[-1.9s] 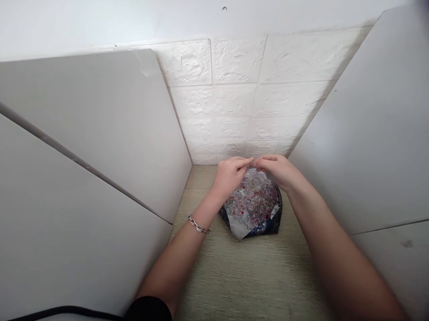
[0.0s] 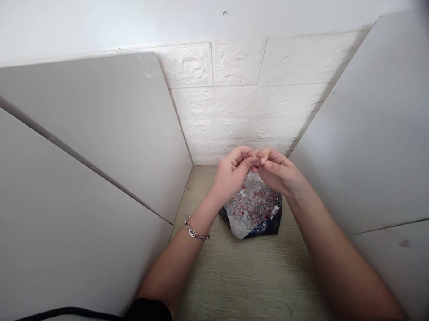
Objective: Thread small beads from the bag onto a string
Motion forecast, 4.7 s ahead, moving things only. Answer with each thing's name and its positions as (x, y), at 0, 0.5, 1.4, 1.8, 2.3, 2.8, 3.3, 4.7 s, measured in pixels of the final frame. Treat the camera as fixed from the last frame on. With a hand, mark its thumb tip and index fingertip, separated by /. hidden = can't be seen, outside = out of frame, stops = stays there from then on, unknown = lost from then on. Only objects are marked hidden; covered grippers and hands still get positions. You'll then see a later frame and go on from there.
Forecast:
left hand: (257, 157)/(254, 161) (257, 161)/(260, 164) (248, 164)/(254, 166) (251, 165)/(256, 166) (249, 166)/(254, 166) (250, 163)/(254, 163) (259, 163)/(255, 164) (257, 160)/(256, 165)
right hand: (265, 163)/(264, 166) (259, 161)/(264, 163) (250, 161)/(249, 165) (254, 158)/(253, 162) (253, 163)/(258, 164) (251, 155)/(253, 156) (258, 165)/(259, 164) (257, 158)/(256, 162)

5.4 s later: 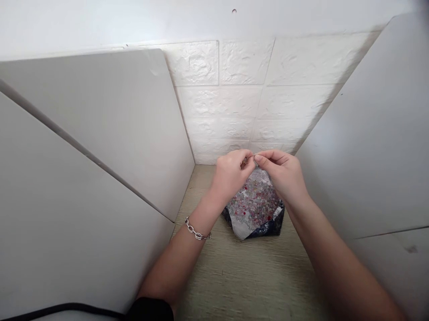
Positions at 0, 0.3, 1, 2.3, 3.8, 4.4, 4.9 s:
left hand: (253, 160)/(255, 163) (257, 161)/(255, 167) (261, 171)/(260, 174) (256, 161)/(254, 167) (256, 164)/(260, 153) (260, 163)/(258, 161) (261, 162)/(256, 158)
right hand: (256, 157)/(254, 158) (258, 156)/(257, 160) (262, 160)/(262, 168) (262, 161)/(257, 157) (266, 157)/(261, 159) (263, 158)/(259, 160) (262, 159)/(259, 161)

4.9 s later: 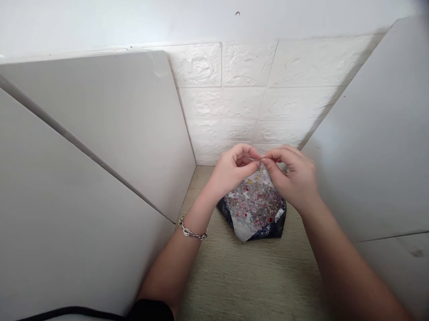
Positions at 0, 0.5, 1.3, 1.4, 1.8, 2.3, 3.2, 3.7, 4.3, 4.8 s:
thin string with small beads: (261, 166) (263, 166) (263, 168) (263, 168) (260, 171) (259, 170) (258, 175) stops
left hand: (263, 164)/(258, 159) (263, 162)/(259, 166) (266, 160)/(267, 166) (266, 161)/(265, 168) (263, 167)/(263, 174) (263, 162)/(264, 166) (261, 171)/(263, 179) (266, 167)/(266, 173) (267, 170)/(269, 177) (263, 159)/(261, 182)
right hand: (264, 161)/(261, 162) (267, 159)/(264, 162) (267, 159)/(265, 162) (267, 160)/(264, 163) (265, 162)/(262, 165) (267, 160)/(264, 164) (264, 164)/(261, 169) (271, 159)/(261, 157) (265, 165)/(260, 168) (262, 168)/(259, 177)

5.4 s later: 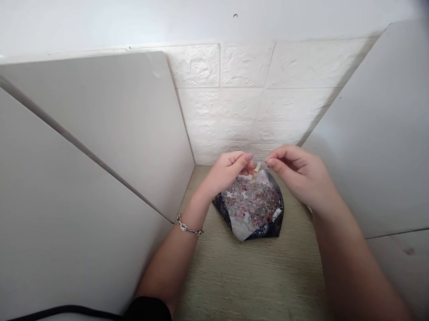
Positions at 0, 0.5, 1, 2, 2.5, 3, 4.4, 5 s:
left hand: (254, 155)/(251, 171) (237, 146)/(237, 162) (253, 152)/(247, 170) (251, 148)/(249, 163) (265, 163)/(256, 166) (259, 161)/(255, 167) (264, 166)/(259, 174) (257, 160)/(252, 167)
right hand: (268, 162)/(265, 166) (276, 157)/(276, 163) (258, 163)/(255, 165) (249, 164)/(247, 169) (260, 158)/(260, 162) (261, 157)/(262, 163) (258, 160)/(257, 164) (264, 165)/(259, 153)

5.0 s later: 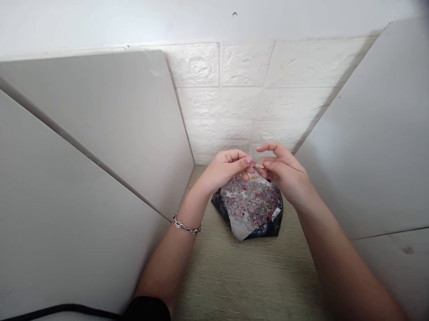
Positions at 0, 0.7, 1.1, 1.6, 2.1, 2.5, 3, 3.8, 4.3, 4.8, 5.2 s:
thin string with small beads: (255, 169) (255, 169) (257, 168) (251, 167) (249, 168) (242, 169) (240, 166) (242, 169) (239, 178) stops
left hand: (256, 160)/(251, 166) (255, 160)/(253, 163) (259, 168)/(256, 161) (253, 161)/(251, 164) (254, 160)/(251, 165) (247, 160)/(245, 163) (242, 157)/(240, 160) (249, 160)/(247, 165) (249, 171)/(246, 178) (249, 168)/(248, 175) (250, 166)/(247, 176)
right hand: (264, 164)/(258, 153) (263, 166)/(259, 153) (260, 164)/(260, 154) (254, 163)/(249, 159) (253, 156)/(251, 163) (244, 165)/(241, 155) (248, 162)/(246, 166) (250, 163)/(244, 162) (247, 170)/(240, 156) (249, 169)/(247, 172) (248, 170)/(247, 175)

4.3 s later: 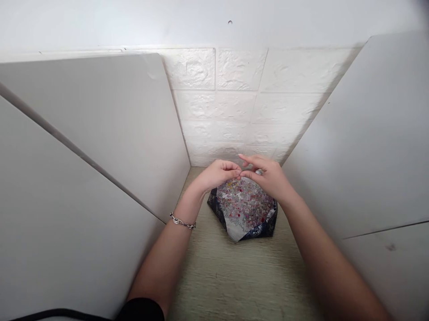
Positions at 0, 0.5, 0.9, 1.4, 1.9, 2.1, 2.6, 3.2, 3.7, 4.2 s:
left hand: (244, 173)/(242, 179) (245, 170)/(243, 177) (245, 168)/(243, 177) (242, 168)/(237, 178) (240, 162)/(235, 173) (240, 160)/(235, 170) (242, 164)/(238, 173) stops
right hand: (242, 172)/(236, 158) (244, 171)/(242, 174) (243, 172)/(242, 176) (243, 170)/(241, 174) (238, 173)/(235, 173) (240, 169)/(233, 172) (239, 172)/(238, 173) (241, 170)/(239, 173) (239, 170)/(238, 175) (243, 169)/(244, 175)

